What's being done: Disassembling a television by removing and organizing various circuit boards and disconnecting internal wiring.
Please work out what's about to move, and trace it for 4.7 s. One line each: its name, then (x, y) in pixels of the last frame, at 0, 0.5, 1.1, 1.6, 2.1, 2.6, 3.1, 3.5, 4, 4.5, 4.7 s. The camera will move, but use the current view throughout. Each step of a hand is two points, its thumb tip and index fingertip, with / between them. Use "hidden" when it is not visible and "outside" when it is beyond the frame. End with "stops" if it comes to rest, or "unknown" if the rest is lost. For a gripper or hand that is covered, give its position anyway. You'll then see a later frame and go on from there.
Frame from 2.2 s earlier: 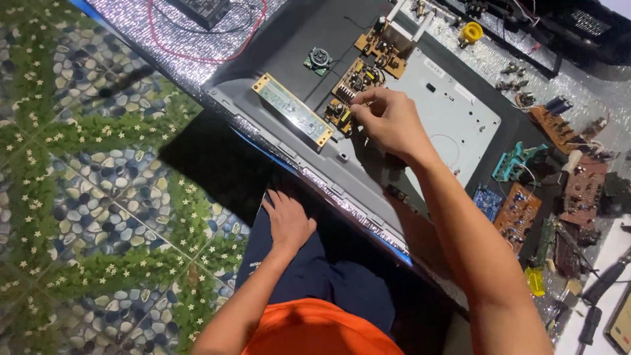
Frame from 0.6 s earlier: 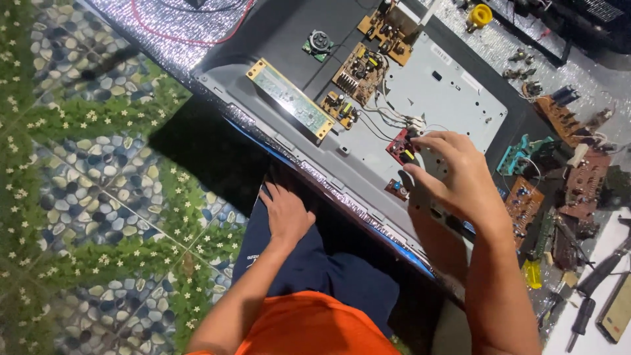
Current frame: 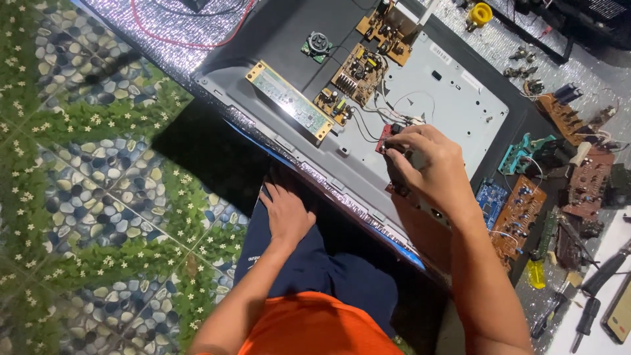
small red circuit board: (390, 139) (392, 149) (392, 150) (397, 145) (399, 142) (402, 138) (417, 100) (400, 86) (426, 93) (376, 133) (356, 108)
small brown circuit board with yellow transformer: (333, 106) (333, 106) (333, 106) (333, 106) (333, 106) (333, 106) (333, 106) (337, 106) (368, 135) (337, 182) (339, 169)
left hand: (303, 210)/(285, 188) (303, 209)/(286, 188) (301, 206)/(286, 189) (298, 208)/(286, 191) (299, 208)/(285, 188) (299, 207)/(285, 186) (307, 211)/(282, 191) (307, 208)/(284, 194) (273, 190)/(265, 171) (356, 123)/(372, 108) (330, 87)/(348, 90)
right hand: (392, 149)/(389, 139) (398, 159)/(396, 149) (408, 156)/(428, 124) (394, 159)/(409, 138) (400, 154)/(410, 148) (402, 151)/(412, 145) (416, 116)/(429, 105) (400, 103)/(412, 88) (437, 114)/(454, 88) (391, 135)/(384, 105) (363, 134)/(374, 73)

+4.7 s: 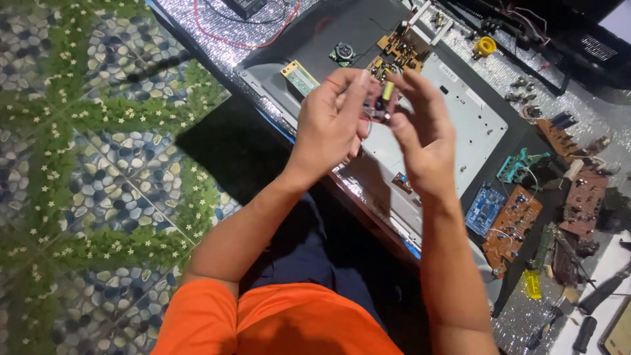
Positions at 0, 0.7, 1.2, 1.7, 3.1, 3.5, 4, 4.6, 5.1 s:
small red circuit board: (381, 100) (322, 65) (314, 58) (322, 62) (308, 61) (308, 61) (299, 61) (308, 58) (308, 58)
small brown circuit board with yellow transformer: (358, 160) (364, 129) (367, 110) (353, 98) (352, 100) (340, 110) stops
left hand: (363, 79)/(375, 86) (304, 59)/(306, 61) (291, 23)/(308, 42) (325, 14)/(321, 47) (229, 23)/(236, 11) (174, 92)/(188, 84) (195, 210)/(200, 216) (225, 264)/(224, 269) (229, 263)/(228, 267)
right hand: (386, 118)/(398, 73) (322, 138)/(327, 114) (376, 102)/(368, 90) (358, 97)/(356, 81) (360, 112)/(364, 104) (358, 103)/(365, 94) (296, 70)/(307, 50) (301, 66)/(324, 58) (304, 65)/(326, 55)

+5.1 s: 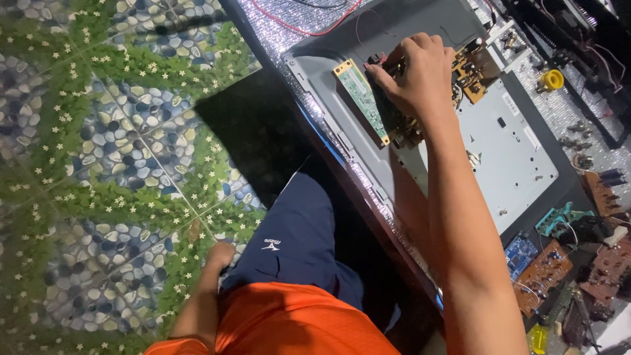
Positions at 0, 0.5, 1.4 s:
right hand: (371, 69)/(397, 64) (394, 66)/(399, 58) (422, 50)/(420, 43)

